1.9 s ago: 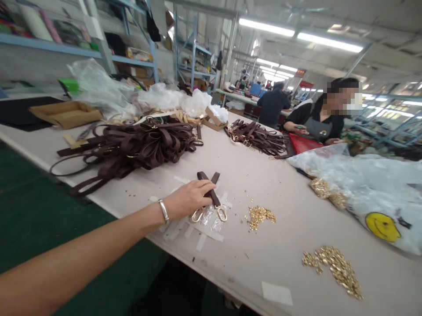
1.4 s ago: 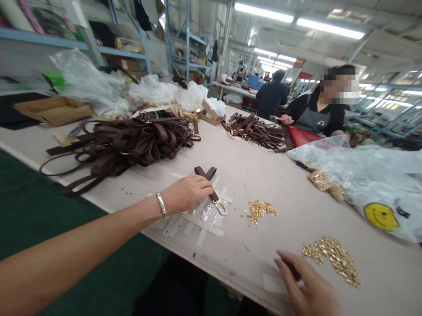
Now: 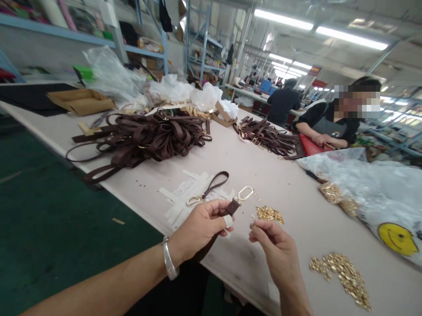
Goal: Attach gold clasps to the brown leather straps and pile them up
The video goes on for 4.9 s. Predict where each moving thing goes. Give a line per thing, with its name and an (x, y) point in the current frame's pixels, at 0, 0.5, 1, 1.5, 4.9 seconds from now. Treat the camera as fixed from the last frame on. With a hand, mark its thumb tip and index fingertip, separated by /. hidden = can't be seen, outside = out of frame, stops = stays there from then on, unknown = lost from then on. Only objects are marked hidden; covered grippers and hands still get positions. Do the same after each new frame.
brown leather strap with gold clasp: (229, 212) (236, 235) (240, 249) (240, 244) hidden
left hand: (237, 221)/(239, 210) (241, 246)/(253, 235) (238, 256)/(252, 247) (244, 251)/(253, 239) (201, 189)/(210, 195)
right hand: (254, 226)/(252, 226) (245, 241)/(244, 240) (251, 253)/(258, 257) (315, 264)/(312, 264) (313, 303)/(307, 287)

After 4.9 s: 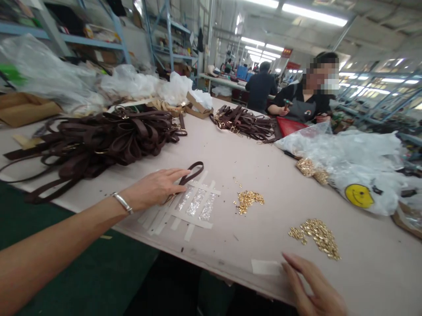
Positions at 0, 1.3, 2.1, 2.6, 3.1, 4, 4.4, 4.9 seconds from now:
brown leather strap with gold clasp: (187, 178) (205, 260) (227, 253) (227, 251) (227, 248) (224, 241) (222, 245) (224, 251)
left hand: (175, 187)/(186, 192) (221, 242)/(230, 232) (228, 261)/(241, 249) unknown
right hand: (287, 271)/(283, 257) (236, 256)/(238, 258) (231, 259)/(230, 260) unknown

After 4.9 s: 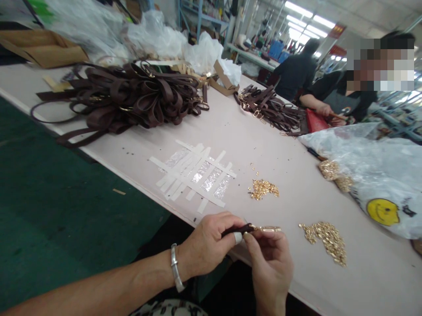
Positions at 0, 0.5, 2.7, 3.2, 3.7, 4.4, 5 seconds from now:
brown leather strap with gold clasp: hidden hidden (172, 134) (179, 136) (179, 128) (230, 212) (233, 222)
brown leather strap with gold clasp: hidden hidden (180, 139) (169, 150) stops
left hand: (237, 237)/(252, 235) (241, 242)/(253, 240) (166, 159)/(181, 161) (181, 137)/(178, 133) (181, 130)/(179, 130) (233, 219)/(240, 212) (234, 230)/(249, 219)
right hand: (250, 235)/(258, 236) (251, 241)/(259, 234) (251, 212)/(247, 202) (254, 206)/(247, 195) (250, 200)/(242, 195) (246, 226)/(243, 224) (238, 229)/(236, 230)

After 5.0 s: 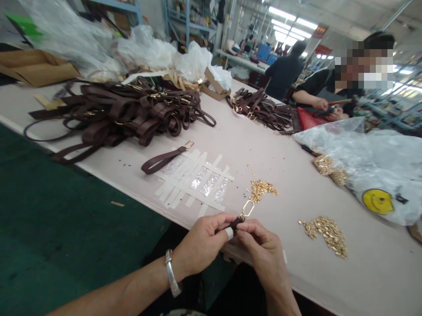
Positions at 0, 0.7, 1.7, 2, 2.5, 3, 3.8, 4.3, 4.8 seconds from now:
brown leather strap with gold clasp: (233, 225) (236, 225) (225, 235) (230, 226) (234, 220) (232, 222) (241, 241) hidden hidden
brown leather strap with gold clasp: (166, 159) (166, 159) (166, 159) (166, 159) (166, 159) (166, 159) (166, 159) (166, 159) (177, 149)
left hand: (234, 232)/(247, 220) (232, 234)/(247, 219) (233, 224)/(238, 216) (242, 237)/(246, 220) (240, 230)/(244, 224) (232, 230)/(242, 228) (238, 250)/(244, 247) (196, 167)/(200, 160) (178, 154)/(178, 155)
right hand: (238, 231)/(236, 232) (243, 233)/(238, 230) (304, 220)/(298, 214) (301, 225)/(294, 221) (256, 232)/(257, 229) (245, 232)/(244, 230) unknown

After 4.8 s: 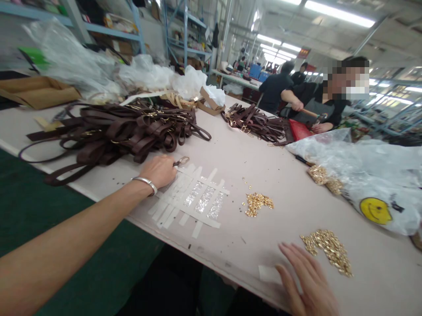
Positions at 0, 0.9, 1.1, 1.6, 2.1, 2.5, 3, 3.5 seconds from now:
brown leather strap with gold clasp: (173, 165) (191, 242) (210, 231) (219, 244) (235, 249) (233, 253) (217, 238) (223, 240)
left hand: (174, 169)/(174, 170) (206, 225)/(217, 217) (220, 243)/(229, 224) (219, 254)/(238, 248) (221, 254)/(240, 251) (226, 258)/(239, 248) (219, 246)/(225, 228) (226, 252)/(232, 243)

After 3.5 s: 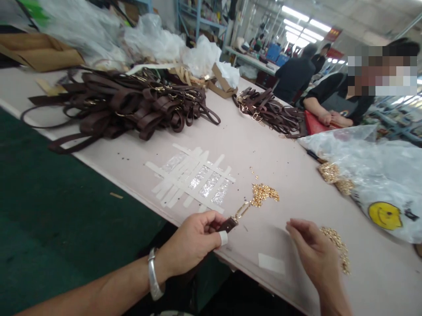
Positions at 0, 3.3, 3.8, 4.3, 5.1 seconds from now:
brown leather strap with gold clasp: hidden (180, 158) (186, 159) (196, 160) (231, 226)
left hand: (230, 238)/(235, 230) (160, 168)/(175, 162) (184, 162)/(185, 160) (191, 167)/(200, 168) (233, 235)/(250, 232)
right hand: (289, 229)/(289, 224) (249, 228)/(250, 214) (250, 221)/(253, 207) unknown

